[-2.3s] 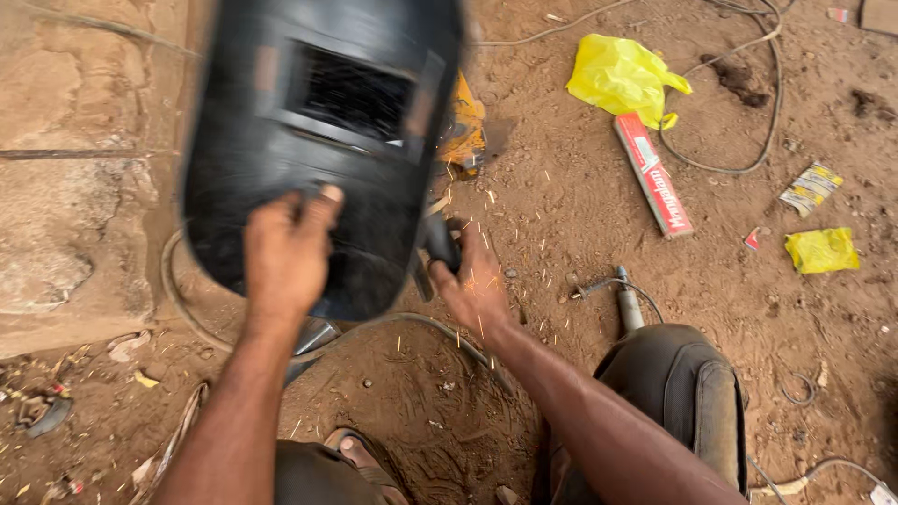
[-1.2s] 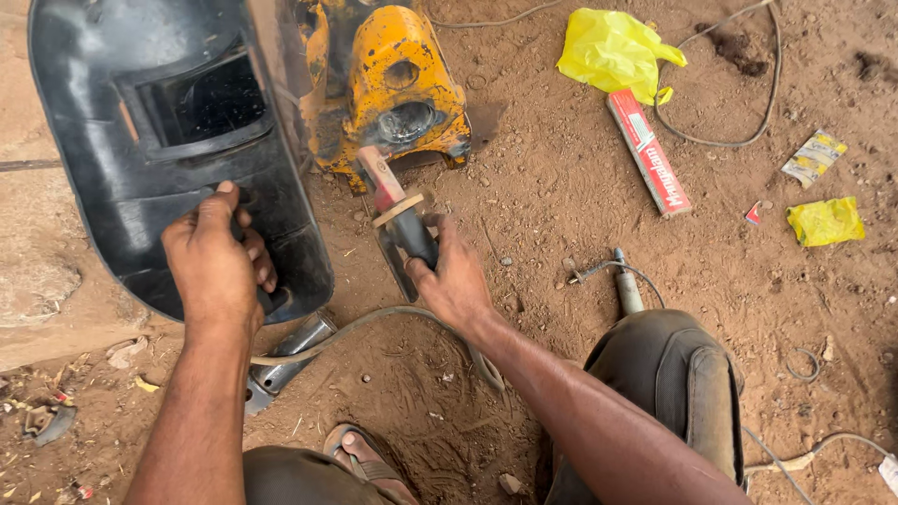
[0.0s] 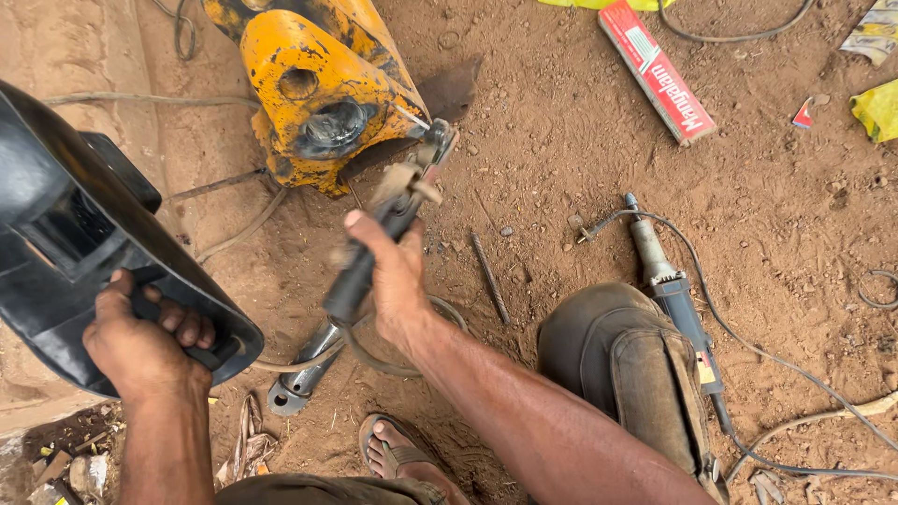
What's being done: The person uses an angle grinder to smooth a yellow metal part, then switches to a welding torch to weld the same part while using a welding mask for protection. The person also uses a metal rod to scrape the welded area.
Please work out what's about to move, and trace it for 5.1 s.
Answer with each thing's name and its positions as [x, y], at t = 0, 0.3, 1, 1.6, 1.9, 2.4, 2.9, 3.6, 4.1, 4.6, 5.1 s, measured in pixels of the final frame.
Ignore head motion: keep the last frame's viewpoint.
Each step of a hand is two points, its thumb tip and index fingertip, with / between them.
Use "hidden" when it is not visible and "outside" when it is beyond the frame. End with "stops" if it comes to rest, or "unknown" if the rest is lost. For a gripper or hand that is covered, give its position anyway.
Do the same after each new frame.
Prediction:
black handheld welding mask: [87, 250] [94, 241] [108, 219] [210, 186] [283, 185] [130, 196] [119, 206] [121, 200] [129, 203] [149, 201] [147, 201]
welding electrode holder with cable: [393, 217] [361, 230] [340, 228] [368, 206] [365, 212] [360, 223] [351, 222] [354, 214] [364, 200] [376, 199] [386, 184]
left hand: [116, 276]/[149, 300] [122, 272]/[158, 299] [143, 265]/[171, 295] [248, 254]/[251, 295] [290, 260]/[274, 300] [193, 247]/[216, 280] [172, 256]/[197, 288] [195, 254]/[218, 285] [198, 249]/[222, 282] [203, 237]/[230, 275] [203, 239]/[232, 277]
right hand: [352, 227]/[382, 218] [311, 258]/[351, 234] [293, 255]/[329, 236] [331, 240]/[341, 232] [333, 251]/[336, 247] [321, 247]/[351, 227] [306, 243]/[341, 228] [307, 242]/[347, 221] [314, 236]/[358, 213] [331, 236]/[384, 208] [341, 227]/[382, 196]

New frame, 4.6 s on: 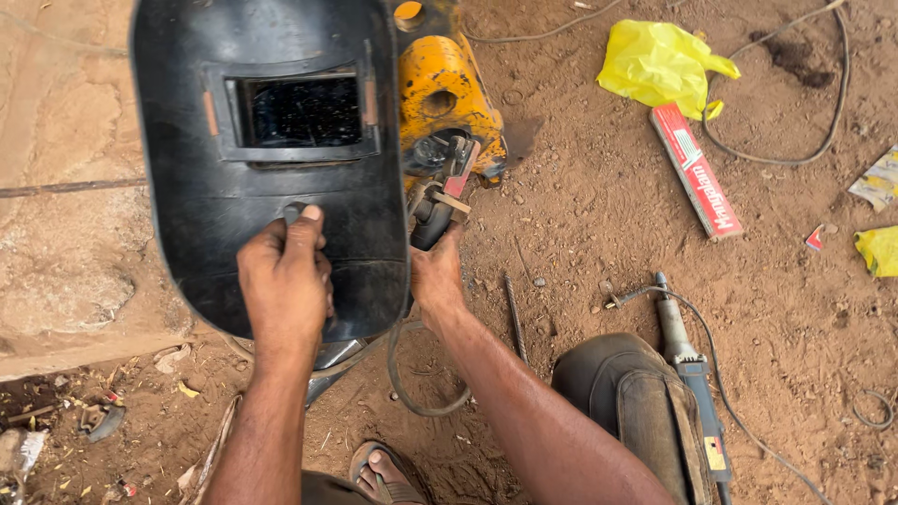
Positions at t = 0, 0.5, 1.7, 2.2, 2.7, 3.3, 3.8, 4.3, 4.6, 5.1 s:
black handheld welding mask: [274, 161] [272, 161] [286, 148] [225, 175] [239, 166] [242, 175] [263, 160] stops
welding electrode holder with cable: [439, 210] [448, 200] [474, 222] [495, 232] [503, 234] [538, 192] [543, 184] [526, 211] [531, 203] [532, 219]
left hand: [311, 207]/[322, 249] [311, 209]/[324, 251] [322, 188]/[334, 228] [246, 180]/[266, 210] [266, 165]/[289, 202] [254, 164]/[285, 191] [283, 158]/[311, 192] [289, 170]/[309, 202] [293, 173]/[310, 205] [296, 174]/[311, 206]
right hand: [394, 235]/[440, 220] [398, 229]/[437, 210] [435, 240]/[460, 232] [450, 282]/[500, 229] [537, 268]/[532, 222] [570, 231]/[569, 184] [567, 223]/[575, 174] [558, 241]/[569, 206] [562, 237]/[572, 199] [568, 242]/[570, 215]

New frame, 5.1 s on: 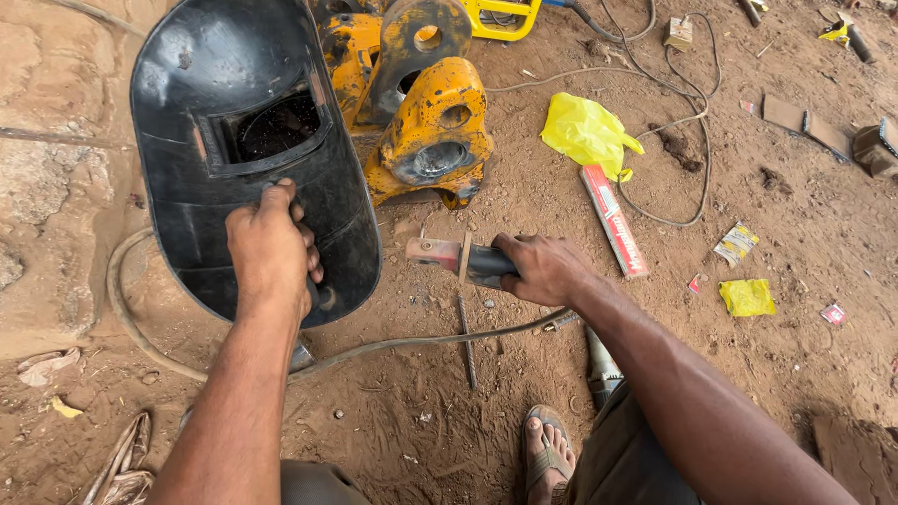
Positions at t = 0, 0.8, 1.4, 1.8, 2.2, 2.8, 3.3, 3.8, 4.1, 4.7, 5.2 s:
black handheld welding mask: [255, 166] [265, 164] [268, 160] [275, 165] [268, 169] [277, 165] [280, 165] [336, 158] [294, 149] [259, 163] [228, 159]
welding electrode holder with cable: [473, 260] [482, 241] [482, 240] [486, 233] [486, 231] [493, 225] [495, 221] [494, 222] [484, 229] [473, 255] [474, 272]
left hand: [284, 182]/[296, 215] [291, 179]/[308, 213] [294, 187]/[306, 221] [298, 193]/[309, 228] [294, 193]/[306, 226] [302, 184]/[316, 217] [310, 181]/[322, 218] [353, 180]/[354, 231] [323, 172]/[330, 221] [287, 183]/[300, 226] [254, 182]/[269, 224]
right hand: [504, 280]/[503, 259] [506, 268]/[511, 239] [506, 266]/[514, 241] [508, 261]/[514, 236] [507, 259]/[513, 231] [512, 255]/[521, 226] [509, 255]/[524, 230] [508, 256]/[523, 230] [505, 263]/[516, 236] [506, 274]/[501, 252] [516, 285]/[504, 260]

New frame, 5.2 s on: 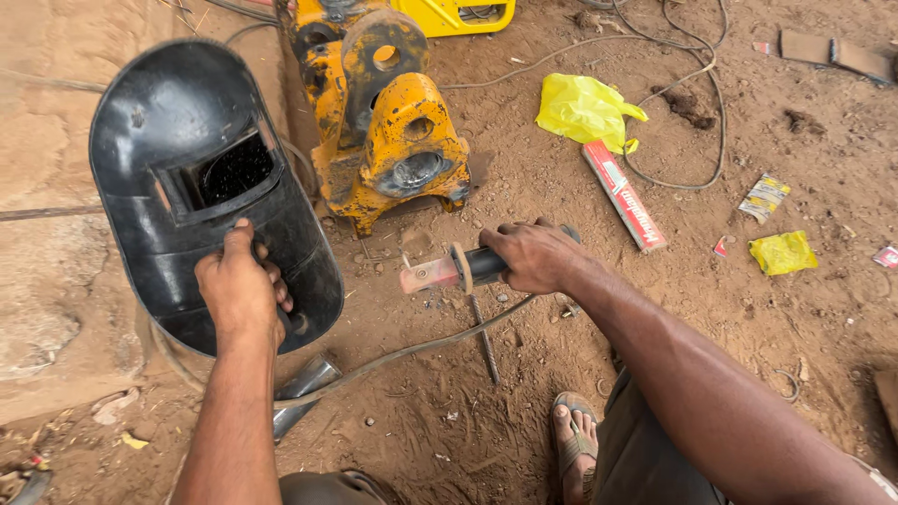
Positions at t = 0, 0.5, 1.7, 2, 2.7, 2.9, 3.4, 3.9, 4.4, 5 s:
black handheld welding mask: [213, 203] [199, 227] [163, 214] [184, 217] [176, 229] [151, 189] [174, 240] [138, 284] [152, 277] [163, 266]
welding electrode holder with cable: [467, 268] [481, 239] [567, 161] [617, 193] [609, 196] [623, 156] [632, 169] [618, 182] [577, 194] [561, 206]
left hand: [240, 219]/[259, 254] [224, 236]/[242, 270] [187, 223]/[216, 247] [215, 254]/[244, 271] [229, 267]/[250, 285] [205, 234]/[231, 260] [218, 254]/[232, 278] [177, 288]/[192, 302] [190, 279]/[204, 302] [199, 272]/[218, 295]
right hand: [509, 275]/[495, 253] [512, 259]/[509, 233] [564, 193]/[570, 165] [606, 208]/[612, 188] [601, 216]/[606, 193] [617, 179]/[617, 162] [698, 136]/[610, 141] [628, 151]/[601, 168] [565, 196]/[561, 185] [541, 220]/[551, 200]

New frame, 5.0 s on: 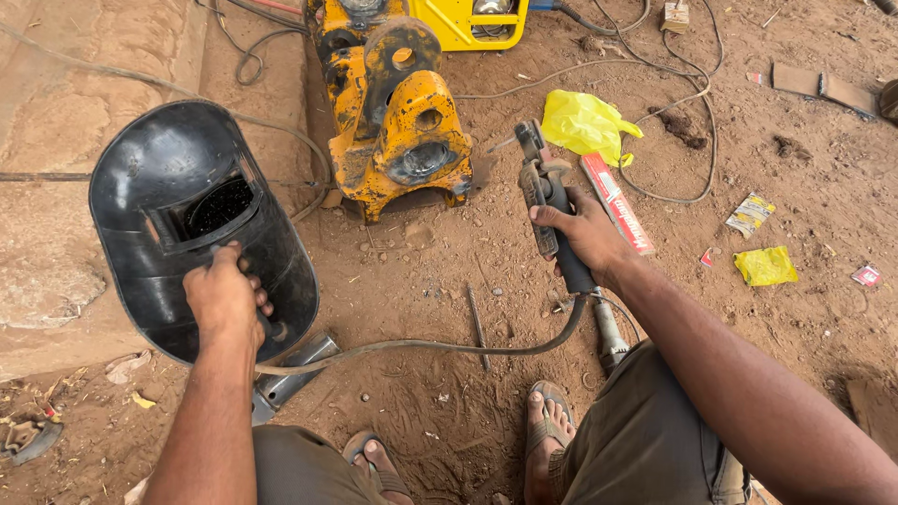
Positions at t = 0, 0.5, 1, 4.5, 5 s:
black handheld welding mask: [201, 236] [186, 240] [22, 362] [10, 289] [10, 289]
welding electrode holder with cable: [551, 203] [496, 261] [408, 318] [382, 309] [382, 309]
left hand: [230, 243]/[245, 264] [210, 246]/[221, 268] [47, 356]/[71, 371] [156, 375]/[134, 362] [250, 245]/[204, 223]
right hand: [531, 214]/[545, 199] [504, 297]/[517, 264] [402, 335]/[420, 306] [496, 209]/[492, 182] [534, 208]/[529, 186]

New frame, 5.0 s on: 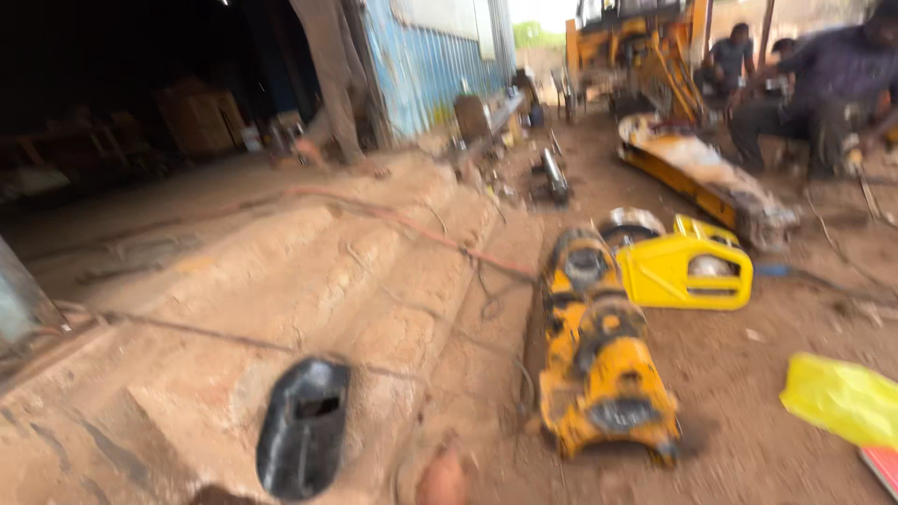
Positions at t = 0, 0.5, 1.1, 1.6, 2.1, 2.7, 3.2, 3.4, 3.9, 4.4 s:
thin metal rod: hidden outside outside outside outside outside outside outside [674, 420] [660, 421]
left hand: [471, 448]/[444, 420] [470, 437]/[424, 414] [507, 487]/[486, 468] [513, 476]/[486, 457] outside/[495, 494] outside/[533, 495] outside outside/[525, 504] outside/[527, 490] outside/[523, 492]
right hand: [788, 493]/[778, 459] outside outside outside outside outside outside outside [695, 452]/[696, 460] [675, 439]/[665, 444]

